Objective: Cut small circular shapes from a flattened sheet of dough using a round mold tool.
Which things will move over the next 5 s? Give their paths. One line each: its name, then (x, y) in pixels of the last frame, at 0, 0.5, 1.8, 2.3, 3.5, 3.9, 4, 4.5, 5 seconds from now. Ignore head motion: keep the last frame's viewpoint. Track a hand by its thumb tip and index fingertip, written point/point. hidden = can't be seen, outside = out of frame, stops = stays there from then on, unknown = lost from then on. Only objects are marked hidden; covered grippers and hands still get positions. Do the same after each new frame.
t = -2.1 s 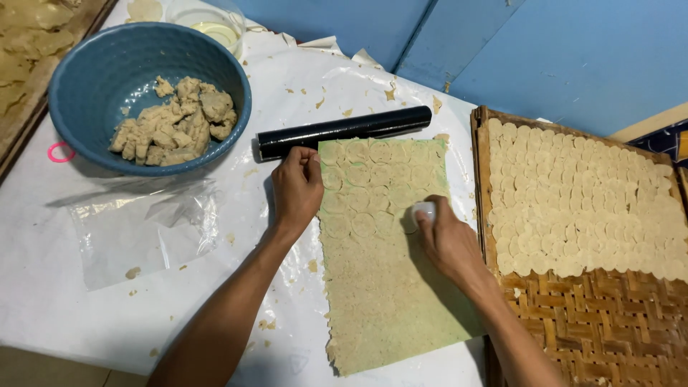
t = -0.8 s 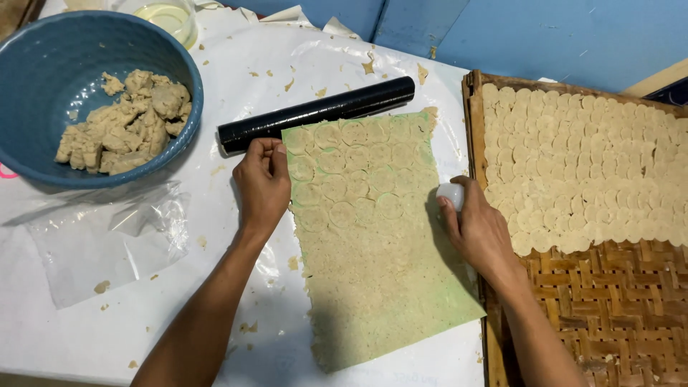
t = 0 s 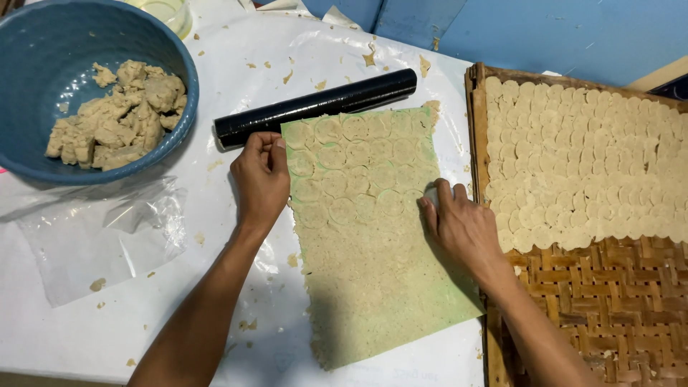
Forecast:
small white round mold: (431, 195) (449, 157) (316, 219) (333, 213) (378, 204) (380, 212) (376, 211) (374, 213) (404, 212)
green sheet with flattened dough: (372, 231) (380, 236) (379, 207) (381, 209) stops
left hand: (278, 144)/(282, 144) (280, 141)/(287, 138) (288, 144)/(290, 138) (287, 143)/(290, 137) (293, 145)/(293, 140) stops
right hand: (427, 197)/(437, 188) (453, 136)/(438, 155) (312, 232)/(325, 204) (318, 225)/(334, 202) (364, 215)/(375, 193) (373, 223)/(383, 202) (368, 224)/(383, 204) (363, 223)/(374, 205) (401, 221)/(407, 198)

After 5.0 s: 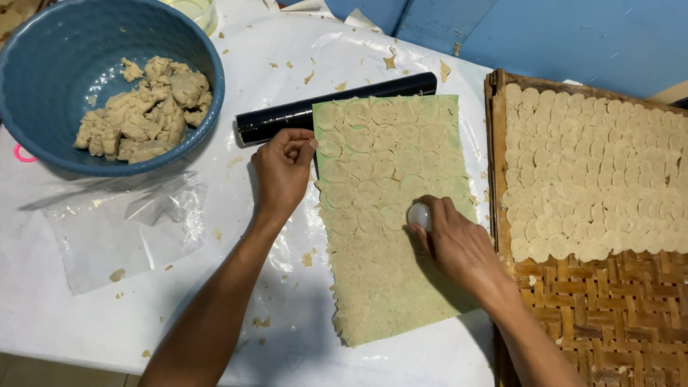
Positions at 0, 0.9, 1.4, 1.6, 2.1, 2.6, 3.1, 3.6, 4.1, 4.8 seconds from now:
small white round mold: (419, 216) (453, 209) (438, 210) (440, 206) (482, 205) (447, 202) (459, 206) (431, 317) (356, 231) (336, 218)
green sheet with flattened dough: (396, 217) (397, 218) (397, 213) (397, 213) (392, 206) (384, 203) (384, 206) (391, 197) (396, 184) (395, 183)
left hand: (312, 145)/(313, 140) (312, 144)/(313, 139) (314, 144)/(314, 140) (314, 145)/(315, 142) (307, 141)/(310, 135) (299, 136)/(302, 131) (299, 138)/(301, 132) (309, 146)/(313, 127) stops
right hand: (416, 226)/(422, 202) (448, 215)/(460, 199) (432, 217)/(444, 209) (431, 209)/(447, 205) (476, 208)/(487, 196) (438, 207)/(454, 200) (452, 210)/(462, 200) (431, 314)/(427, 304) (347, 244)/(359, 216) (328, 227)/(349, 208)

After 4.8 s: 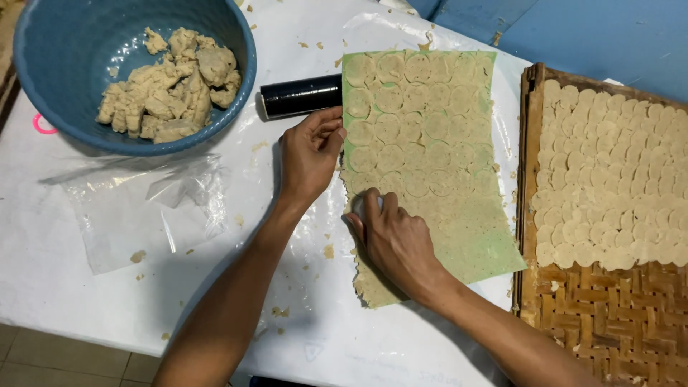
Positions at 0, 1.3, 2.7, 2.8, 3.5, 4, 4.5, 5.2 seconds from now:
small white round mold: (360, 207) (389, 236) (392, 207) (390, 210) (429, 216) (420, 214) (466, 209) (434, 208)
right hand: (352, 216)/(373, 197) (382, 242)/(399, 221) (381, 216)/(399, 199) (382, 222)/(394, 202) (422, 227)/(432, 201) (410, 221)/(422, 204) (462, 217)/(472, 197) (430, 214)/(440, 199)

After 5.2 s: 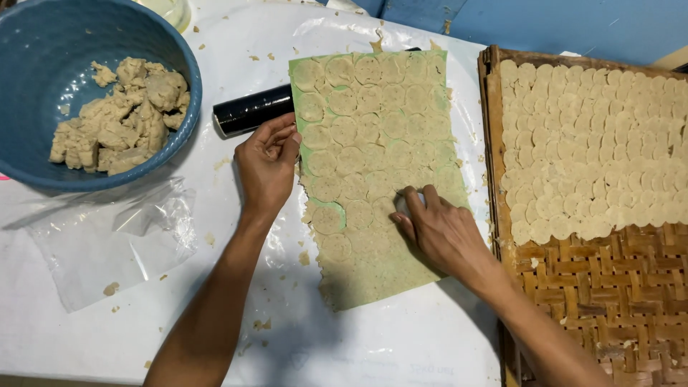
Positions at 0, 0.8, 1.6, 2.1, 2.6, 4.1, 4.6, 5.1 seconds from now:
small white round mold: (403, 204) (425, 201) (434, 197) (424, 202) (436, 230) (460, 206) (429, 268) (373, 226)
green sheet with flattened dough: (382, 175) (370, 172) (368, 171) (367, 172) (367, 173) (371, 177) (379, 154) (384, 157)
left hand: (297, 136)/(292, 115) (282, 128)/(273, 108) (280, 127)/(273, 108) (281, 128)/(274, 108) (283, 129)/(276, 109) (287, 131)/(279, 113) (293, 136)/(282, 106) (300, 137)/(284, 100)
right hand: (398, 211)/(408, 194) (419, 210)/(428, 188) (440, 184)/(424, 192) (420, 197)/(425, 188) (431, 226)/(431, 202) (452, 211)/(469, 203) (429, 270)/(432, 261) (368, 235)/(379, 210)

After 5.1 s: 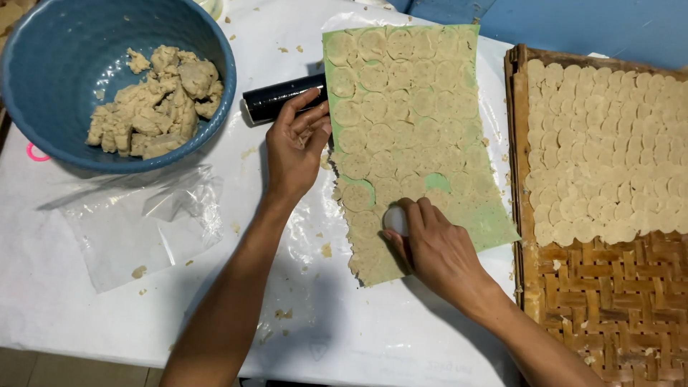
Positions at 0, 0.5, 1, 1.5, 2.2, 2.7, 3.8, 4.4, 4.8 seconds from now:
small white round mold: (396, 220) (386, 218) (448, 213) (416, 215) (488, 204) (459, 217) (455, 217) (443, 214) (436, 211)
right hand: (390, 229)/(401, 205) (378, 228)/(392, 204) (444, 220)/(456, 197) (406, 222)/(426, 202) (486, 199)/(483, 195) (455, 224)/(456, 201) (450, 227)/(458, 201) (434, 218)/(448, 202) (429, 215)/(444, 205)

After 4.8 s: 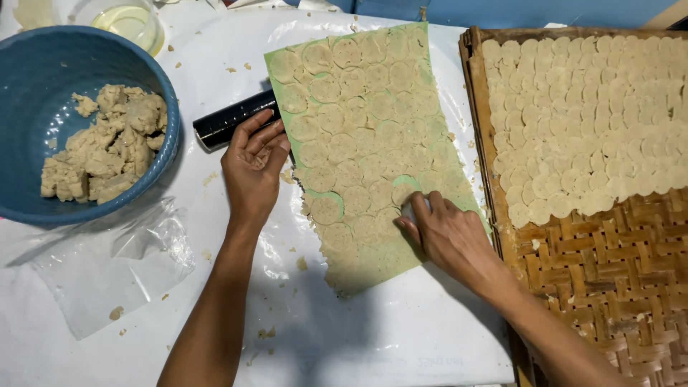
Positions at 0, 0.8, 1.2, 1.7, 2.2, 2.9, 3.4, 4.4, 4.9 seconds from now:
small white round mold: (410, 211) (441, 215) (422, 205) (463, 195) (449, 201) (434, 277) (406, 238) (338, 241) (376, 231)
green sheet with flattened dough: (370, 156) (361, 157) (360, 155) (360, 155) (361, 154) (365, 160) (371, 130) stops
left hand: (287, 142)/(267, 111) (274, 133)/(254, 122) (272, 133)/(253, 122) (273, 133)/(254, 122) (274, 134)/(255, 122) (281, 142)/(265, 121) (291, 141)/(264, 102) (294, 150)/(272, 112) (296, 142)/(270, 107)
right hand: (402, 216)/(418, 203) (436, 226)/(447, 202) (413, 209)/(434, 202) (457, 202)/(471, 184) (441, 201)/(459, 193) (436, 279)/(432, 263) (400, 247)/(412, 222) (330, 252)/(347, 225) (371, 240)/(385, 212)

